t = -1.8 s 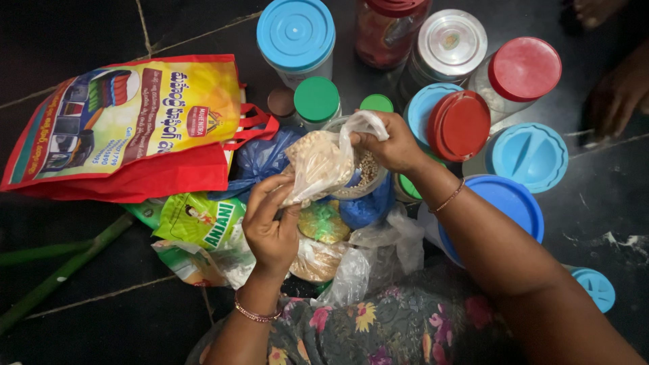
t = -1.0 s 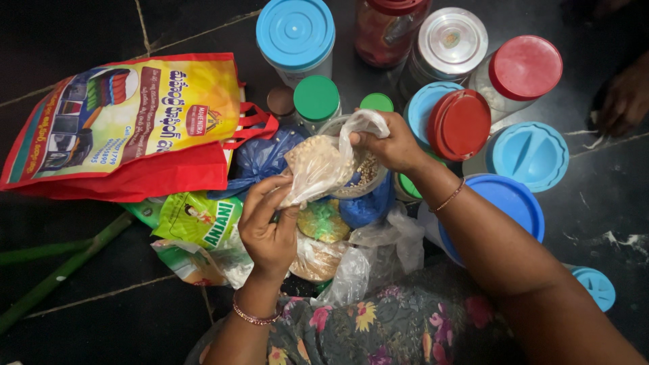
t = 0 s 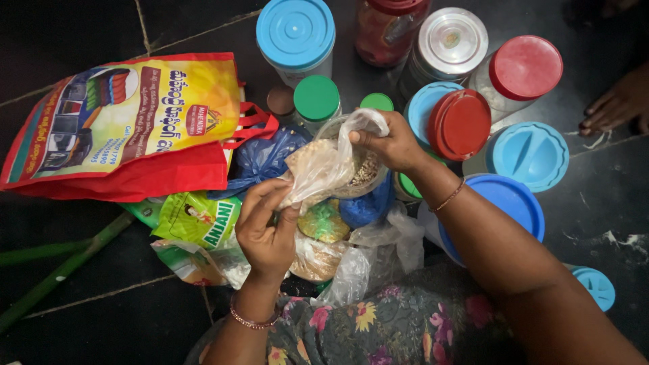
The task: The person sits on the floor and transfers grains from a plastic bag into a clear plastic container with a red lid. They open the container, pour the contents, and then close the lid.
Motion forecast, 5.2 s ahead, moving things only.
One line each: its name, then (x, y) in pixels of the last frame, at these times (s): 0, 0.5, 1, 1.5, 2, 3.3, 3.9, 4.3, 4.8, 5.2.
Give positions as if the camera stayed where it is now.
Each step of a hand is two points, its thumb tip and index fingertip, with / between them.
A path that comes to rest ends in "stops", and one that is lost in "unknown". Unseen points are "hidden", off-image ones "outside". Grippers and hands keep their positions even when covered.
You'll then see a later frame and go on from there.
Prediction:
clear plastic grain bag: (326, 162) (327, 164) (329, 163) (328, 163) (329, 166) (344, 166) (332, 161) (331, 158) (336, 159) (337, 161)
left hand: (297, 201)/(290, 186) (293, 199)/(289, 185) (289, 201)/(287, 190) (289, 200)/(286, 187) (292, 206)/(290, 198) (316, 204)/(316, 196) (299, 202)/(288, 190) (292, 201)/(284, 189) (304, 200)/(295, 180) (314, 195)/(308, 175)
right hand: (351, 137)/(348, 130) (351, 134)/(347, 130) (354, 129)/(348, 126) (353, 127)/(346, 126) (349, 128)/(342, 128) (352, 123)/(345, 128) (356, 119)/(349, 121) (356, 119)/(350, 119) stops

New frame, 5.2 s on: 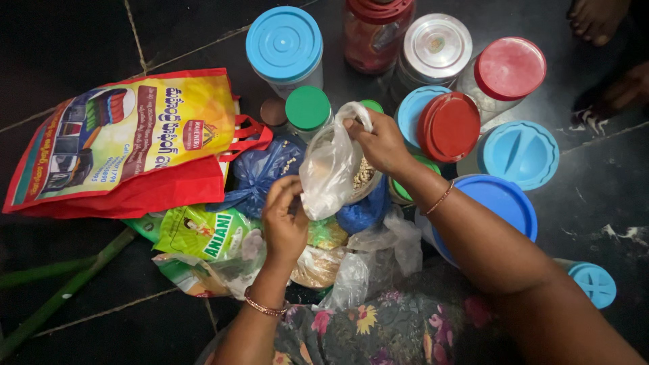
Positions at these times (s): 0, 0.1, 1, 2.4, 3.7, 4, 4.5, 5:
clear plastic grain bag: (331, 166) (328, 164) (318, 157) (323, 187) (331, 150) (334, 153) (325, 153) (325, 154)
left hand: (310, 200)/(303, 182) (307, 199)/(304, 184) (278, 201)/(273, 193) (320, 208)/(305, 181) (322, 205)/(310, 179) (332, 206)/(320, 176) (348, 218)/(307, 176) (334, 210)/(305, 181)
right hand: (346, 122)/(342, 121) (346, 122)/(344, 120) (351, 117)/(347, 116) (341, 173)/(332, 154) (343, 129)/(344, 125) (346, 128)/(343, 113) (345, 128)/(342, 123) (344, 129)/(341, 125)

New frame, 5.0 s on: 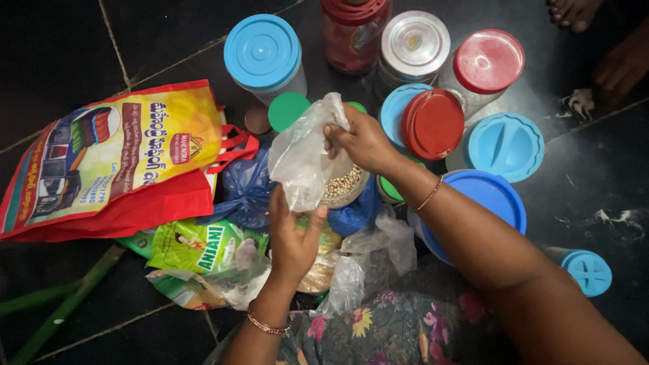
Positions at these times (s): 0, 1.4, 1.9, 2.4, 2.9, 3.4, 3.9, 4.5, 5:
clear plastic grain bag: (307, 154) (303, 152) (301, 146) (297, 146) (297, 145) (305, 143) (292, 140) (302, 138) (302, 139)
left hand: (321, 211)/(289, 183) (318, 214)/(298, 179) (290, 208)/(265, 172) (287, 210)/(258, 170) (308, 207)/(296, 176) (315, 213)/(296, 174) (307, 202)/(273, 177) (305, 192)/(306, 192) (317, 193)/(313, 187)
right hand: (325, 127)/(322, 123) (326, 127)/(323, 120) (329, 125)/(329, 122) (329, 125)/(326, 119) (328, 124)/(325, 116) (331, 125)/(331, 116) (327, 125)/(328, 119) (332, 125)/(325, 109) (334, 128)/(327, 110)

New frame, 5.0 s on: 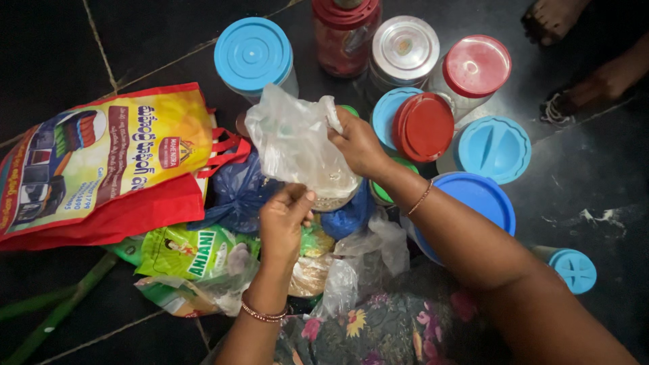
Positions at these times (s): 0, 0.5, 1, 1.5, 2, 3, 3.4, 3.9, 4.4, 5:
clear plastic grain bag: (296, 142) (300, 150) (303, 149) (296, 149) (275, 172) (332, 260) (284, 244) stops
left hand: (311, 195)/(307, 189) (313, 197)/(309, 177) (311, 194)/(304, 183) (266, 183)/(264, 175) (273, 190)/(269, 176) (264, 211)/(255, 197) (259, 208)/(255, 194) (257, 215)/(256, 208) stops
right hand: (327, 131)/(320, 113) (322, 133)/(321, 125) (322, 130)/(320, 116) (325, 128)/(323, 118) (339, 124)/(333, 115) (362, 257)/(348, 240) (291, 222)/(278, 207) (261, 192)/(264, 166) (261, 199)/(263, 190) (263, 202)/(271, 191)

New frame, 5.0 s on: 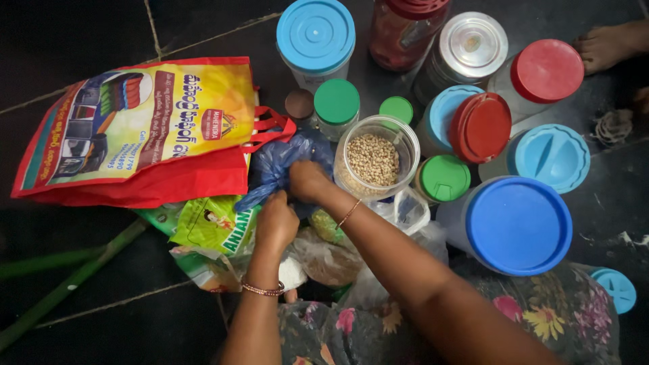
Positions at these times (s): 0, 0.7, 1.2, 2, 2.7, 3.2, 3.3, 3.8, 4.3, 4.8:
open clear plastic container: (375, 159) (375, 159) (375, 159) (375, 159) (378, 158) (392, 140) stops
left hand: (290, 205)/(286, 200) (293, 200)/(291, 198) (304, 203)/(295, 203) (290, 193)/(287, 189) (299, 198)/(294, 200) (307, 200)/(299, 200) (307, 200)/(298, 198) (340, 199)/(336, 194) (342, 205)/(343, 206) (313, 180)/(320, 182)
right hand: (292, 191)/(300, 181) (290, 184)/(294, 178) (289, 187)/(286, 179) (362, 145)/(356, 140) (389, 186)/(369, 166) (402, 167)/(383, 151) (402, 168)/(383, 153) (348, 216)/(341, 187) (354, 207)/(353, 201) (332, 200)/(317, 180)

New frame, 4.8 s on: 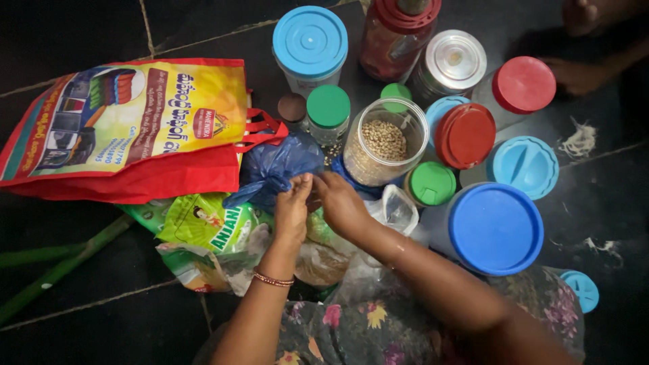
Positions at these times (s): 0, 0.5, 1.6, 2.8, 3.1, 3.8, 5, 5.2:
small handful of grains: (332, 153) (332, 153) (332, 153) hidden hidden hidden (293, 202) (293, 202)
left hand: (308, 177)/(313, 180) (307, 178)/(309, 177) (301, 205)/(271, 175) (289, 211)/(244, 191) (286, 213)/(243, 193) (293, 205)/(266, 189) (278, 184)/(298, 181) (277, 184)/(298, 182)
right hand: (325, 197)/(312, 178) (337, 192)/(330, 175) (323, 191)/(345, 154) (307, 160)/(310, 133) (296, 161)/(295, 137) (314, 167)/(316, 162) (323, 181)/(319, 161) (328, 184)/(318, 166)

